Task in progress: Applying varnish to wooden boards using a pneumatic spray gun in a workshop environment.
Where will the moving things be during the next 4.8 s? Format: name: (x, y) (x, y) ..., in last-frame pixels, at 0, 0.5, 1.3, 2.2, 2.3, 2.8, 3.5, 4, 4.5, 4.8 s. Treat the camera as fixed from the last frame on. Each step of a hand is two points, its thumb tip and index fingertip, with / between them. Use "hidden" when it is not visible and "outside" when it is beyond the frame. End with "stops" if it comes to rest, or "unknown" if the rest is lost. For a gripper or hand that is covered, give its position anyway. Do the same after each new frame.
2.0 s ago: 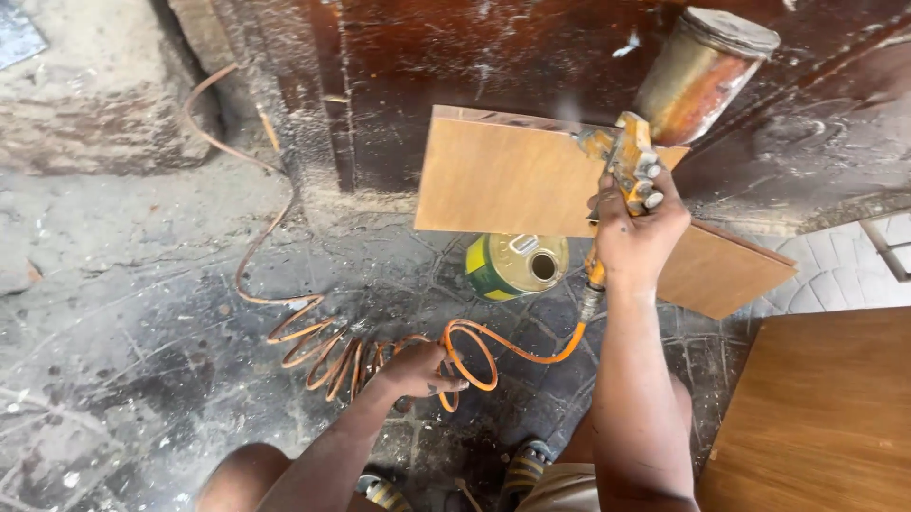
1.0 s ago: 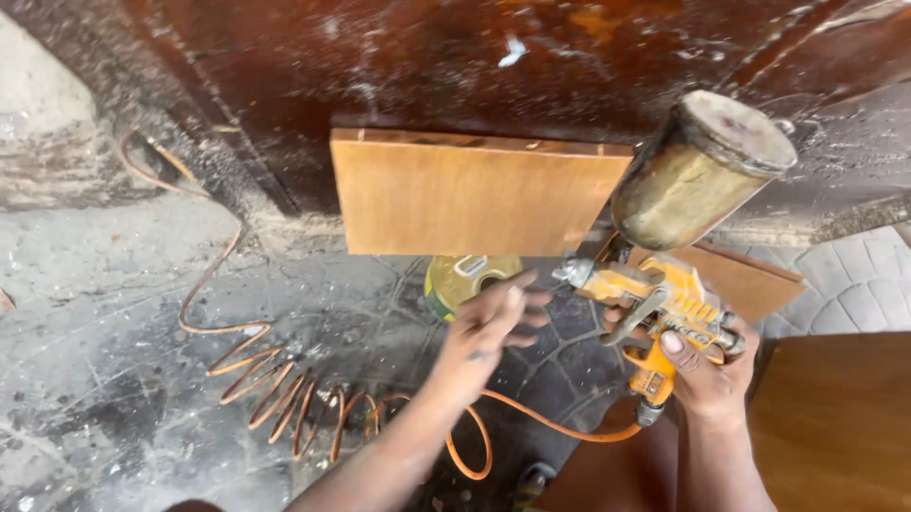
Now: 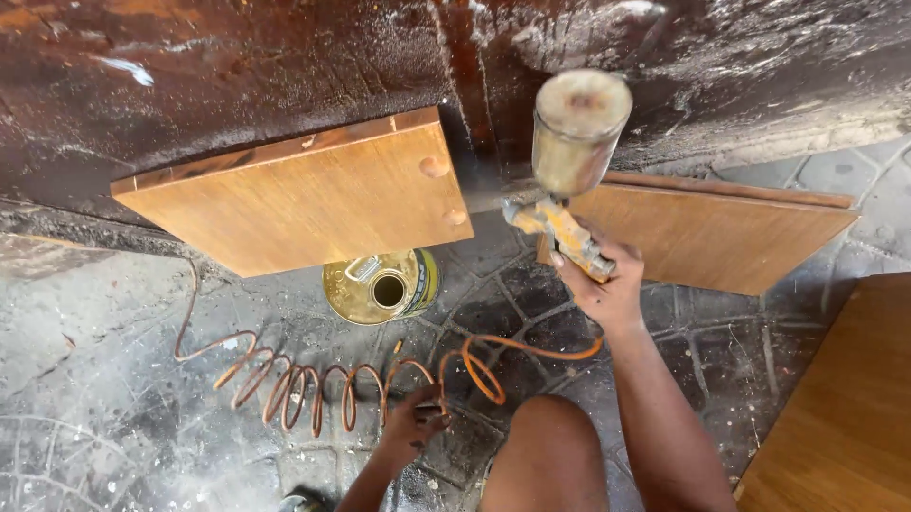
orange spray gun with metal cup: (564, 220) (559, 285) (102, 333) (245, 312) (247, 324) (211, 423) (406, 260) (323, 287) (452, 283) (433, 308)
orange coiled air hose: (327, 394) (294, 404) (177, 420) (148, 382) (148, 387) (123, 458) (256, 396) (252, 395) (255, 408) (258, 390)
left hand: (450, 421)/(444, 388) (483, 404)/(496, 362) (232, 371)/(247, 368) (141, 399)/(164, 375) (130, 392)/(158, 371) (210, 389)/(208, 416) (237, 358)/(260, 355) (213, 356)/(240, 349) (229, 361)/(251, 353) (221, 360)/(242, 354)
right hand: (557, 256)/(567, 231) (546, 337)/(559, 299) (115, 375)/(104, 347) (247, 334)/(247, 318) (244, 350)/(251, 331) (232, 472)/(206, 444) (399, 283)/(407, 265) (320, 317)/(328, 295) (434, 309)/(453, 298) (415, 331)/(435, 318)

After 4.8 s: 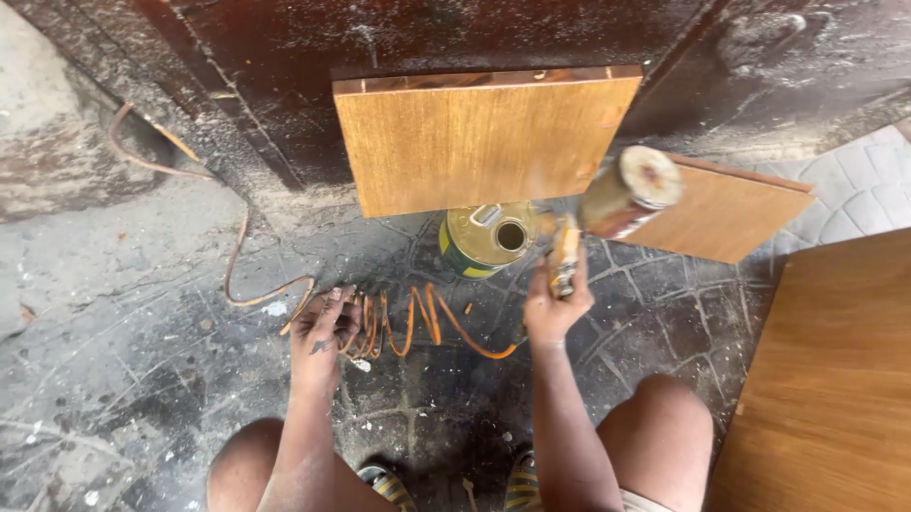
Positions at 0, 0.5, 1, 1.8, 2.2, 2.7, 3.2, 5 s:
orange spray gun with metal cup: (568, 239) (490, 253) (595, 257) (698, 299) (705, 290) (676, 266) (671, 266) outside
orange coiled air hose: (373, 324) (365, 366) (380, 325) (410, 348) (421, 348) (419, 348) (418, 349) (393, 370)
wooden board: (481, 142) (481, 142) (481, 142) (471, 135) (461, 128) (407, 134) (350, 186) hidden
left hand: (340, 291)/(351, 289) (335, 293)/(353, 290) (320, 297)/(336, 291) (620, 102)/(588, 100) (598, 97)/(547, 86) (176, 16)/(212, 11) outside unknown
right hand: (542, 263)/(572, 246) (474, 284)/(497, 261) (568, 279)/(597, 267) (665, 319)/(708, 304) (673, 312)/(716, 295) (651, 288)/(690, 266) (646, 283)/(682, 264) (838, 495)/outside

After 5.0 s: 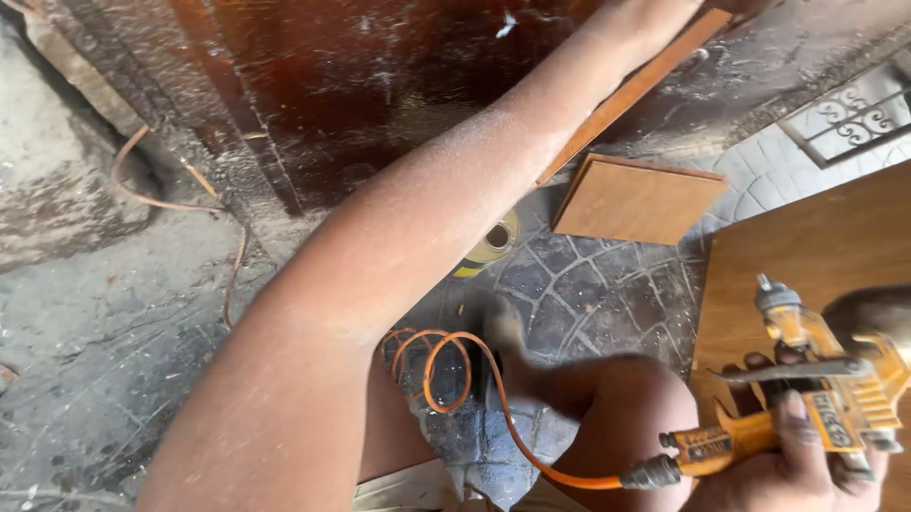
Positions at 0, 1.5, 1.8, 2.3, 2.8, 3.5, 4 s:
orange spray gun with metal cup: (840, 384) (760, 296) (741, 292) (684, 270) (639, 266) (614, 166) (480, 201)
orange coiled air hose: (434, 370) (452, 334) (442, 340) (413, 351) (415, 353) (433, 324) (389, 361)
wooden board: hidden (589, 180) (561, 162) (474, 160) (468, 149) (475, 153) (475, 153)
right hand: (790, 398)/(868, 386) (730, 307)/(766, 292) (714, 303)/(740, 287) (660, 288)/(680, 270) (619, 289)/(635, 270) (590, 192)/(622, 166) (471, 230)/(492, 197)

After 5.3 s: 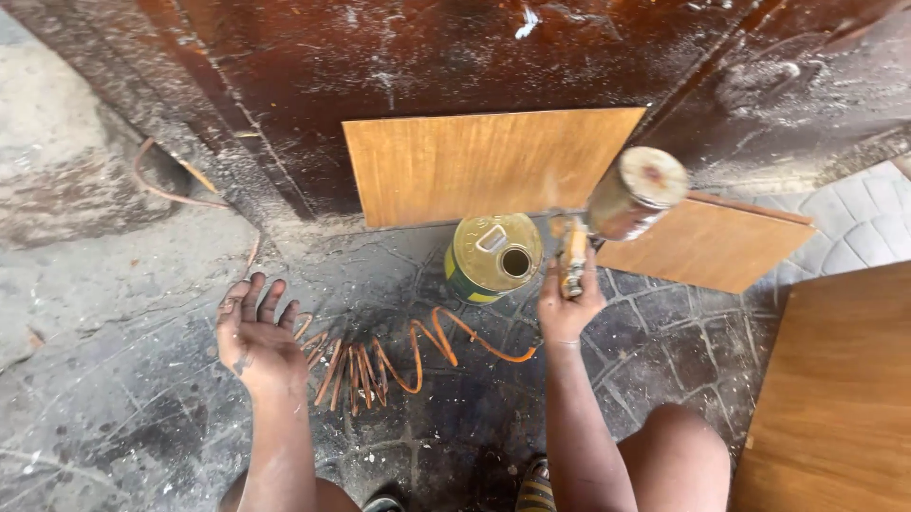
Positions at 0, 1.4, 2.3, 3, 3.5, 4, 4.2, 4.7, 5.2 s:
orange spray gun with metal cup: (578, 242) (599, 294) (329, 303) (327, 306) (327, 306) (327, 306) (327, 306) (327, 306) hidden
orange coiled air hose: (367, 370) (378, 361) (291, 432) (346, 390) stops
wooden board: (484, 166) (484, 166) (484, 166) (473, 161) (474, 161) (476, 175) (475, 191) (471, 181) (676, 355)
left hand: (232, 308)/(243, 291) (319, 317)/(320, 300) (233, 421)/(221, 400) (300, 147)/(329, 159) (289, 151)/(323, 154) (292, 144)/(329, 143) (310, 132)/(356, 150) unknown
right hand: (554, 266)/(581, 247) (577, 317)/(606, 300) (340, 329)/(341, 305) (648, 121)/(645, 126) (626, 106)/(630, 109) (642, 119)/(644, 121) (656, 159)/(649, 148) (711, 226)/(684, 232) outside

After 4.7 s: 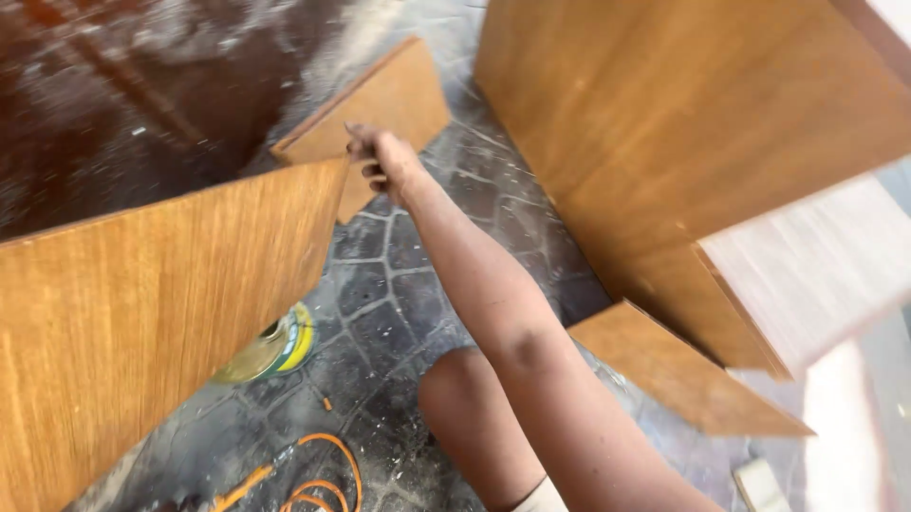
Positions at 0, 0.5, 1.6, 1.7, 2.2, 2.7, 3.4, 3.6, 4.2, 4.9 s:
wooden board: (149, 320) (415, 257) outside outside (849, 334) (803, 329) (865, 329) (840, 333) (864, 370) hidden
right hand: (352, 130)/(351, 149) (621, 265)/(616, 267) outside outside (883, 239)/(880, 235) (868, 221)/(858, 223) outside/(902, 230) outside/(880, 228) outside (397, 174)/(383, 142)

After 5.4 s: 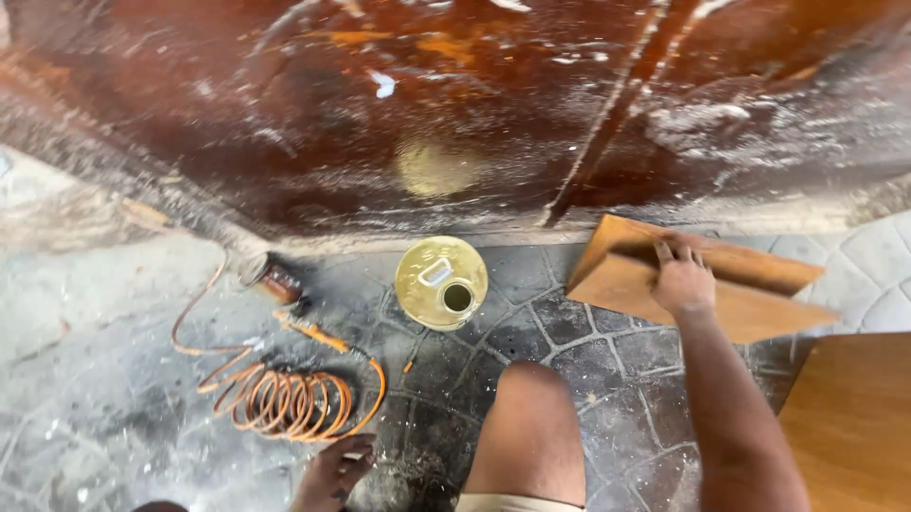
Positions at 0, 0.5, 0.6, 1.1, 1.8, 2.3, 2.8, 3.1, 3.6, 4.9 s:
orange spray gun with metal cup: (295, 313) (295, 313) (295, 313) (295, 313) (295, 313) (314, 313) (338, 351) (525, 276) (558, 196) (491, 297)
orange coiled air hose: (285, 401) (285, 401) (285, 401) (285, 401) (285, 401) (312, 410) (224, 451) (205, 449) (337, 436) (309, 410)
wooden board: (697, 302) (686, 248) (631, 242) (436, 260) (430, 205) (413, 212) stops
left hand: (370, 459)/(373, 441) (467, 459)/(450, 379) (482, 461)/(444, 389) (341, 269)/(337, 248) (357, 220)/(338, 210) (182, 363)/(208, 354) (253, 347)/(249, 334) (372, 413)/(372, 403) (357, 421)/(367, 409) (340, 422)/(351, 405)
right hand: (652, 280)/(660, 247) (745, 294)/(769, 240) (719, 286)/(751, 220) (515, 225)/(524, 260) (512, 227)/(538, 226) (335, 340)/(345, 316) (353, 380)/(357, 380) (547, 299)/(550, 307) (566, 219)/(578, 221) (492, 316)/(523, 305)

